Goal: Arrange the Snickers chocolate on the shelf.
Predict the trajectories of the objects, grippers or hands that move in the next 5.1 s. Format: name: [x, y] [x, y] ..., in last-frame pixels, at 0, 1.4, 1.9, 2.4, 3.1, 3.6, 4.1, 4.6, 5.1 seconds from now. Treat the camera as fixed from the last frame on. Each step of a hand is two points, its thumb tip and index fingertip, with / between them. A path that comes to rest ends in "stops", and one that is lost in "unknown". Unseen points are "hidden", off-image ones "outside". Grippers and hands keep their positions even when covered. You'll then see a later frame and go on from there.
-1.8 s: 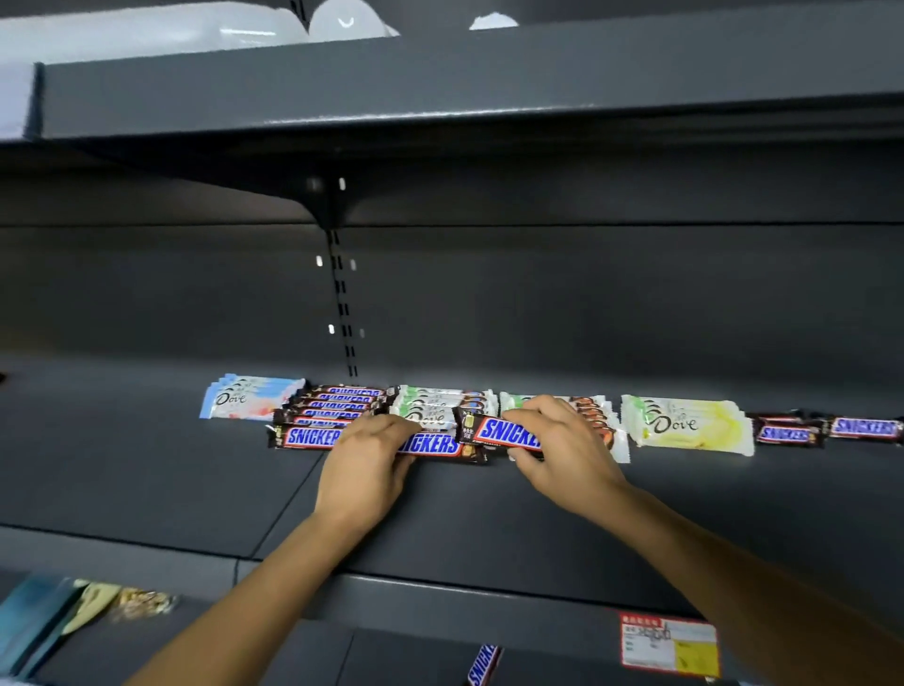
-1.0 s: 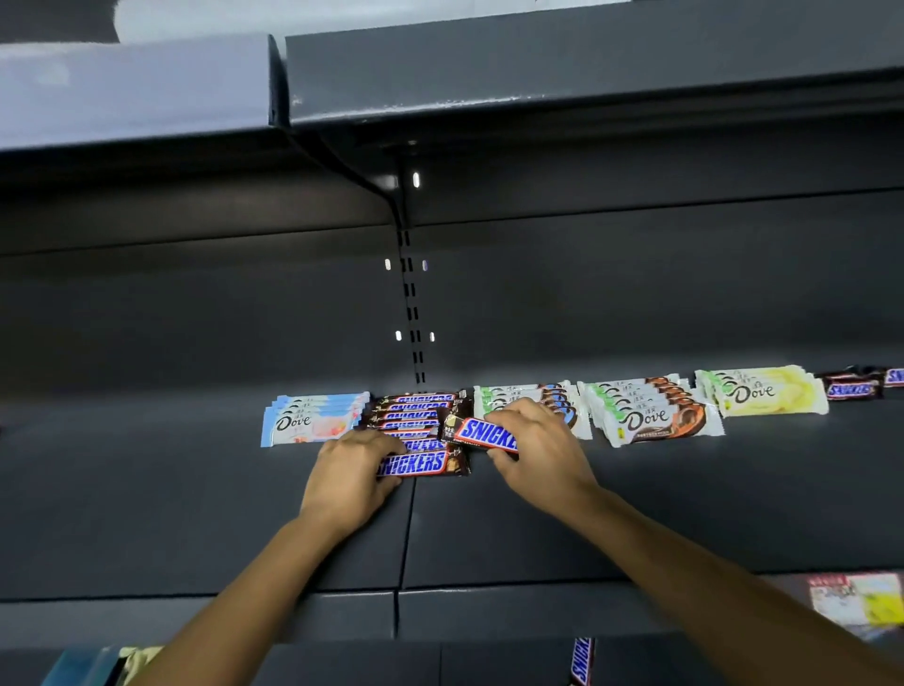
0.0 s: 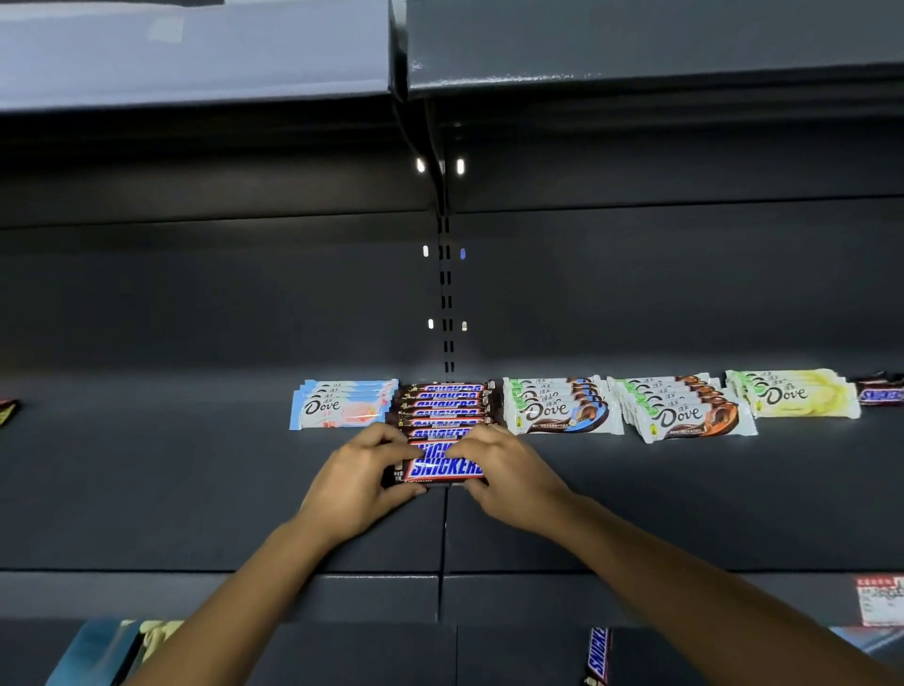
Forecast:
large Snickers bar: [597, 652] [597, 652] [597, 652] hidden hidden [621, 628] [772, 679] outside outside
left hand: [423, 489]/[420, 453] [385, 431]/[383, 417] [577, 459]/[575, 432] [774, 596]/[793, 573] [655, 669]/[638, 610] [624, 656]/[600, 636] outside/[752, 664] outside/[831, 664] outside
right hand: [464, 471]/[444, 444] [503, 434]/[508, 399] [608, 473]/[601, 456] [828, 596]/[823, 600] outside outside outside outside outside/[847, 675]

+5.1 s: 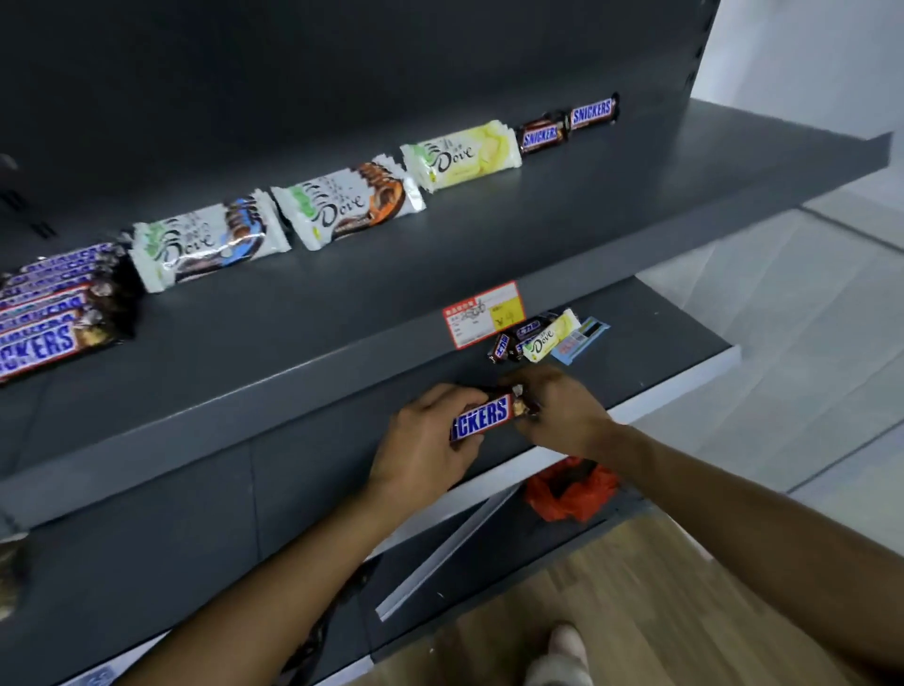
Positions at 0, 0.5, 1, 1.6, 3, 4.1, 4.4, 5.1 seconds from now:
large Snickers bar: [480, 417] [258, 344] [100, 333] [18, 376] [10, 373] stops
medium Snickers bar: [520, 397] [308, 468] [147, 408] [157, 319] [338, 248] [602, 97] [591, 114] [597, 123]
left hand: [476, 440]/[481, 398] [269, 378]/[270, 306] [100, 362]/[92, 308] [4, 410]/[4, 367] [316, 267]/[316, 228] [552, 163]/[550, 137] [544, 174]/[546, 156] [550, 169]/[546, 171]
right hand: [522, 415]/[507, 385] [315, 478]/[293, 454] [163, 408]/[128, 371] [165, 335]/[148, 293] [347, 261]/[326, 220] [597, 113]/[600, 86] [607, 113]/[586, 100] [610, 120]/[596, 107]

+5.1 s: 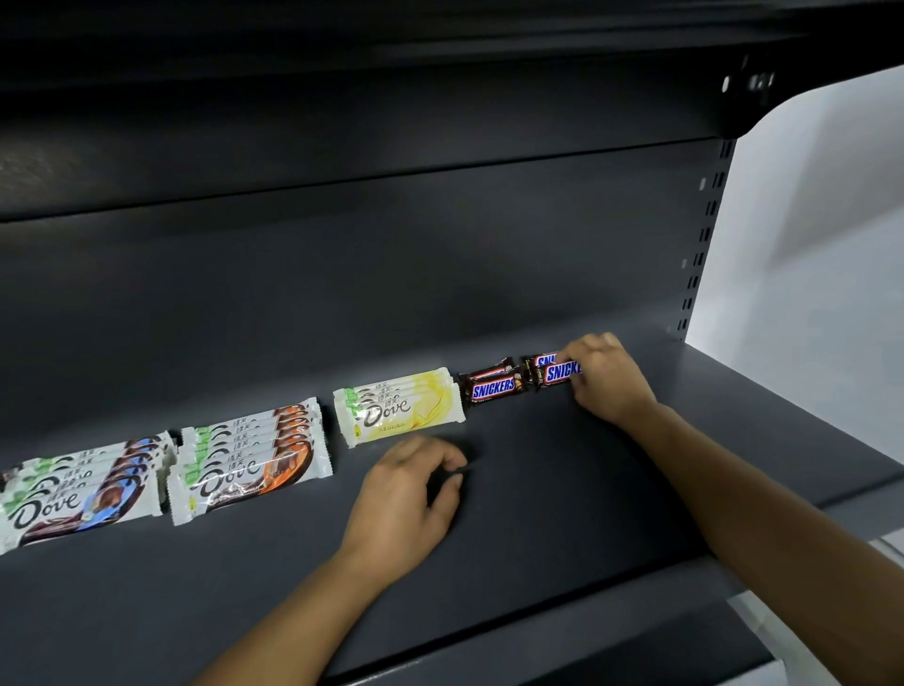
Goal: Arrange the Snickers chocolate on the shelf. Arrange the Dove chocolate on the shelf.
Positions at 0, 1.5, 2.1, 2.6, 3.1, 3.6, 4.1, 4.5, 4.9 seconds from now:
yellow Dove chocolate bar: [521, 594] [521, 594] [521, 594] [535, 578] [530, 591] [525, 646] outside [396, 645] [402, 429]
light blue Dove chocolate bar: [562, 602] [562, 602] [562, 602] [553, 604] [566, 626] outside outside [501, 649] [515, 409]
left hand: [457, 477]/[461, 469] outside outside [525, 617]/[509, 565] [508, 616]/[504, 595] outside/[507, 644] outside outside/[382, 634] [387, 481]/[373, 430]
right hand: [578, 374]/[564, 357] outside outside [583, 618]/[555, 576] [589, 634]/[568, 600] outside/[571, 641] outside [558, 676]/[538, 581] [552, 438]/[542, 378]

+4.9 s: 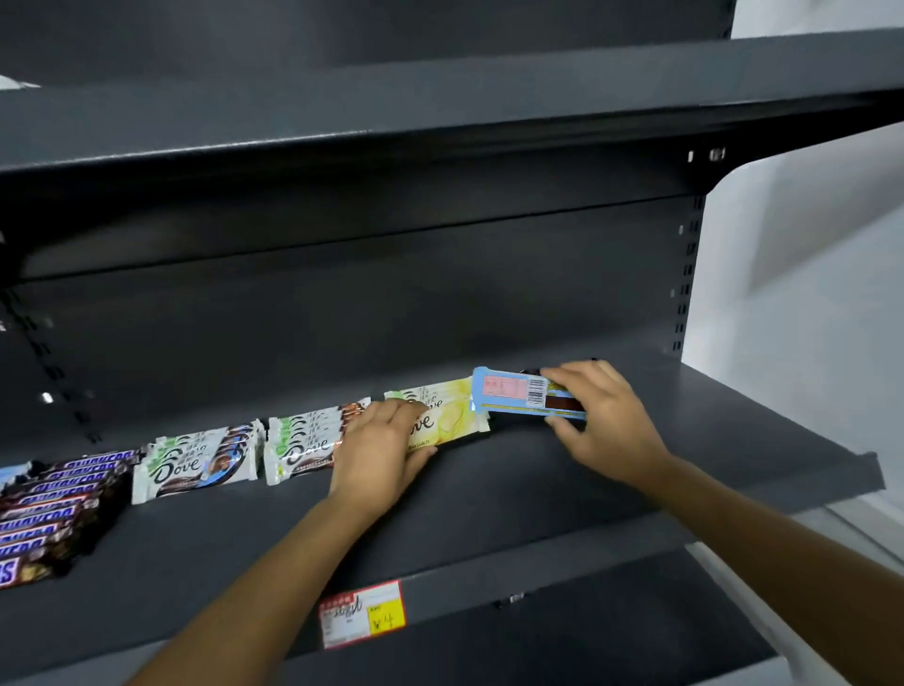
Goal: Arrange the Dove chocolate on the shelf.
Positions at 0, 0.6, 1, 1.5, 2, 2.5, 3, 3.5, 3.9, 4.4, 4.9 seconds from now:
light blue Dove chocolate bar: [525, 393] [520, 372] [508, 382] [331, 400] [80, 546] outside outside outside outside outside outside
left hand: [430, 450]/[419, 412] [448, 420]/[445, 393] [455, 417]/[434, 355] [342, 425]/[283, 362] [141, 568]/[160, 494] [3, 590]/[18, 526] outside outside outside outside [151, 560]/[184, 518]
right hand: [553, 415]/[546, 371] [535, 402]/[534, 364] [528, 407]/[521, 371] [364, 408]/[341, 413] [148, 482]/[160, 521] [23, 520]/[27, 546] outside outside outside outside [185, 541]/[191, 523]

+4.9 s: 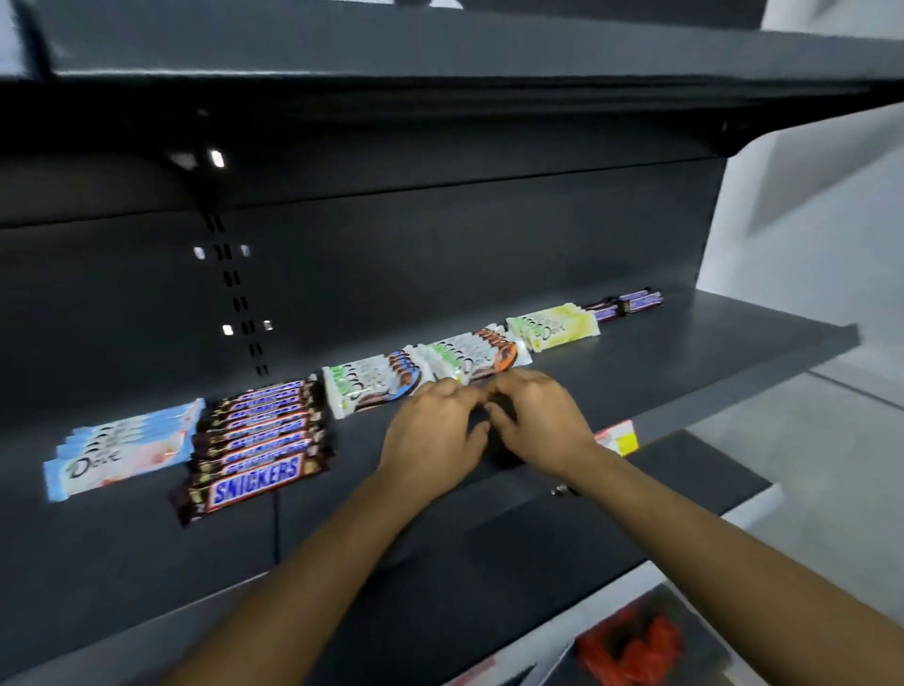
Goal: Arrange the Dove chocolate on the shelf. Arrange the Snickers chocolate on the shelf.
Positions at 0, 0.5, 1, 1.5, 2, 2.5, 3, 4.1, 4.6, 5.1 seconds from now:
medium Snickers bar: hidden hidden hidden [589, 479] [589, 479] [611, 498] [700, 493] [690, 362] [671, 331] [675, 321]
small Snickers bar: hidden hidden hidden [634, 450] [620, 456] [663, 483] [758, 464] [782, 326] [735, 313] [719, 289]
left hand: [487, 415]/[488, 388] [740, 487]/[732, 448] [653, 506]/[634, 475] [625, 526]/[599, 489] [601, 496]/[582, 475] [615, 509]/[606, 493] [706, 508]/[696, 484] [710, 374]/[702, 346] [684, 340]/[671, 311] [681, 307]/[688, 296]
right hand: [491, 406]/[482, 396] [745, 465]/[733, 440] [722, 499]/[706, 492] [673, 503]/[659, 470] [627, 476]/[607, 449] [660, 491]/[647, 477] [740, 475]/[726, 455] [747, 334]/[746, 285] [698, 329]/[683, 313] [692, 314]/[678, 271]

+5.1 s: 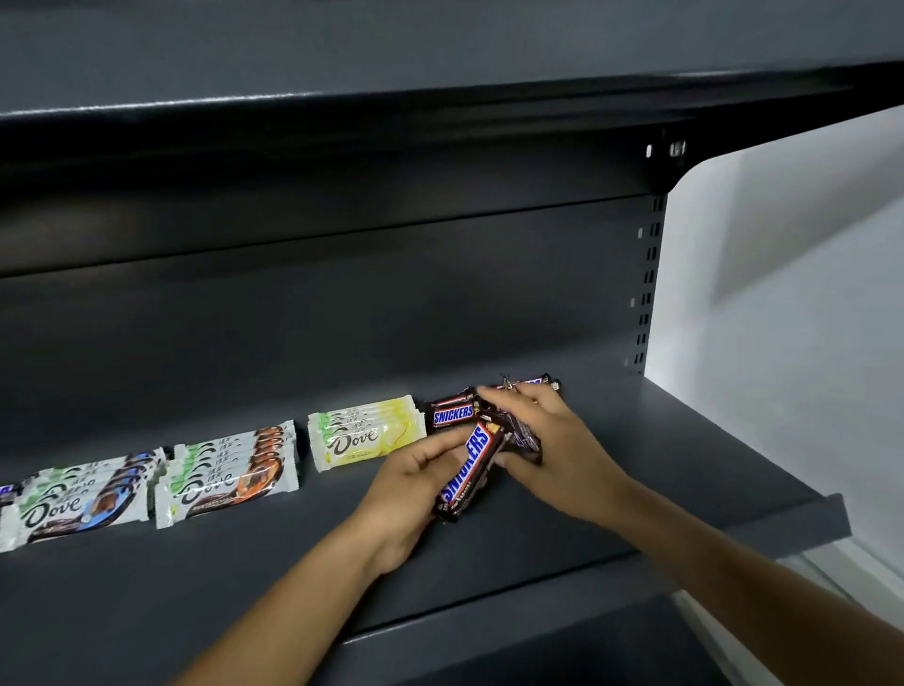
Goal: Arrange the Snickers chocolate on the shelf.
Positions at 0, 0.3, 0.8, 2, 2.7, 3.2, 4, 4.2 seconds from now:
medium Snickers bar: [468, 467] [473, 466] [475, 427] [530, 408] stops
small Snickers bar: [517, 431] [524, 453] hidden [559, 391] [485, 449] [475, 465] [449, 421] [451, 422]
left hand: [468, 450]/[485, 432] [484, 489]/[481, 459] [477, 444]/[476, 420] [527, 409]/[532, 391] [491, 429]/[485, 429] [474, 437]/[482, 426] [406, 396]/[411, 385] [407, 398]/[417, 389]
right hand: [498, 457]/[477, 388] [491, 474]/[484, 449] [548, 418]/[516, 370] [542, 415]/[557, 384] [497, 457]/[481, 412] [488, 473]/[481, 438] [471, 442]/[470, 420] [470, 446]/[466, 415]

